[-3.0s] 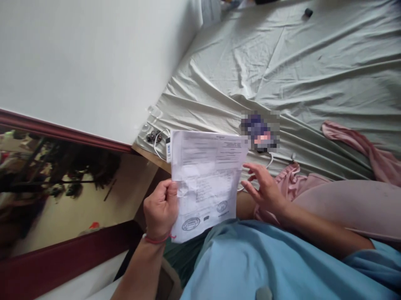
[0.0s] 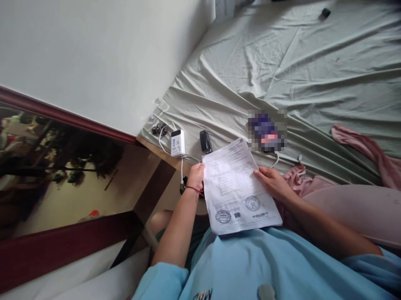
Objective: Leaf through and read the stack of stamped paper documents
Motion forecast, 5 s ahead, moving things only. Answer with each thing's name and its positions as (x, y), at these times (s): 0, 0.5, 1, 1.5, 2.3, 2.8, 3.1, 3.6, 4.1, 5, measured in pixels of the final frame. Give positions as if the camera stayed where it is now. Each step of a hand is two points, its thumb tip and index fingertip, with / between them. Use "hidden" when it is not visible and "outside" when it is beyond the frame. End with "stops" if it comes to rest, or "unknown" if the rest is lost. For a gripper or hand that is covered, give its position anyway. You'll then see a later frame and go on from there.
stack of stamped paper documents: (237, 187) (238, 186) (238, 185) (239, 182) (240, 180) (244, 180) (242, 182) (240, 177) (232, 179) (228, 173)
left hand: (206, 163)/(206, 168) (203, 162)/(205, 167) (204, 161)/(204, 167) (198, 157)/(200, 153) (201, 158)/(207, 146) (197, 159)/(203, 144) (199, 166)/(201, 161) (208, 180)/(213, 183) (195, 187)/(199, 190) (202, 178)/(206, 186)
right hand: (252, 171)/(256, 179) (252, 170)/(255, 178) (251, 168)/(255, 175) (253, 167)/(252, 172) (253, 166)/(254, 173) (259, 168)/(255, 173) (264, 180)/(254, 182) (257, 165)/(257, 173) (256, 169)/(255, 173) (251, 172)/(252, 175)

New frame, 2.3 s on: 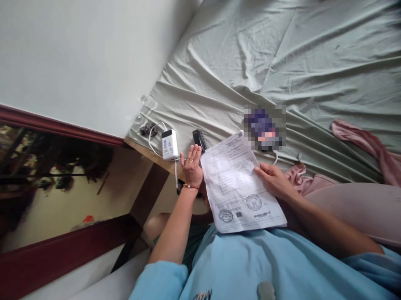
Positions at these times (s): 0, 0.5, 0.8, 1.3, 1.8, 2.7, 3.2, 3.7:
stack of stamped paper documents: (239, 183) (242, 184) (241, 187) (238, 180) (229, 183) (225, 175) (221, 169) (220, 169)
left hand: (196, 160)/(201, 146) (192, 161)/(197, 146) (193, 171)/(196, 164) (204, 185)/(210, 187) (190, 194)/(195, 196) (198, 183)/(202, 190) (197, 181)/(201, 187) (199, 180)/(202, 186)
right hand: (252, 168)/(253, 175) (258, 171)/(254, 176) (265, 186)/(254, 187) (256, 167)/(256, 174) (255, 173)/(254, 176) (250, 174)/(251, 177) (251, 176)/(257, 183) (252, 174)/(255, 178)

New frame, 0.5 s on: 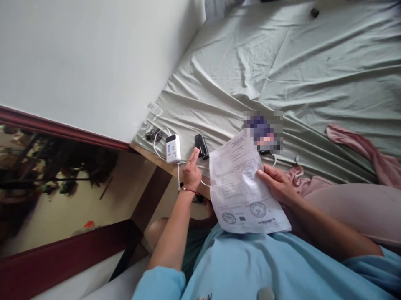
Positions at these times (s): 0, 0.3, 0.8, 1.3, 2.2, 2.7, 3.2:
stack of stamped paper documents: (242, 185) (241, 188) (238, 182) (230, 184) (225, 178) (221, 171) (221, 171)
left hand: (194, 164)/(199, 149) (195, 173)/(198, 167) (206, 186)/(211, 189) (192, 195)/(197, 198) (200, 185)/(204, 192) (199, 183)/(203, 189) (200, 183)/(204, 189)
right hand: (257, 172)/(253, 177) (263, 186)/(253, 188) (254, 169)/(255, 176) (254, 174)/(253, 177) (249, 176)/(250, 179) (250, 177)/(257, 184) (251, 176)/(254, 180)

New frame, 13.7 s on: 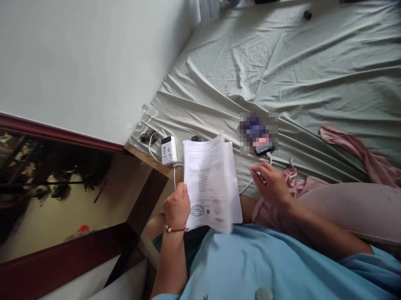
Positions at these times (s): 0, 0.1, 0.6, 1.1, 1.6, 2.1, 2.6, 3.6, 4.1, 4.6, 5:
stack of stamped paper documents: (211, 183) (206, 183) (220, 178) (228, 179) (225, 180) (224, 181) (225, 182) (231, 190) (232, 190) stops
left hand: (186, 187)/(185, 190) (179, 188)/(181, 192) (186, 191)/(189, 200) unknown
right hand: (252, 172)/(249, 173) (253, 171)/(250, 168) (253, 175)/(241, 168) (253, 173)/(245, 170) (252, 175)/(242, 175) (251, 177)/(242, 177) (251, 178)/(241, 179) (244, 178)/(245, 185) (245, 176)/(248, 183) stops

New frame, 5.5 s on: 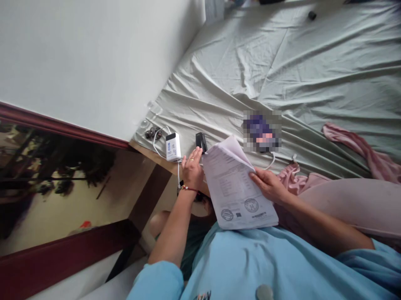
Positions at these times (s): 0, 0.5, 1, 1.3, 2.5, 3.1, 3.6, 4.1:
stack of stamped paper documents: (237, 184) (232, 177) (224, 166) stops
left hand: (198, 163)/(203, 149) (197, 175)/(205, 172) (203, 176)/(207, 182) (202, 175)/(207, 179) (200, 175)/(207, 178) (202, 176)/(207, 175) (202, 175)/(207, 176) (203, 175)/(207, 180)
right hand: (249, 175)/(248, 182) (257, 172)/(249, 175) (254, 169)/(253, 172) (252, 171)/(256, 175) (253, 173)/(256, 176) (250, 172)/(253, 175) (251, 172)/(253, 175) (254, 170)/(253, 172)

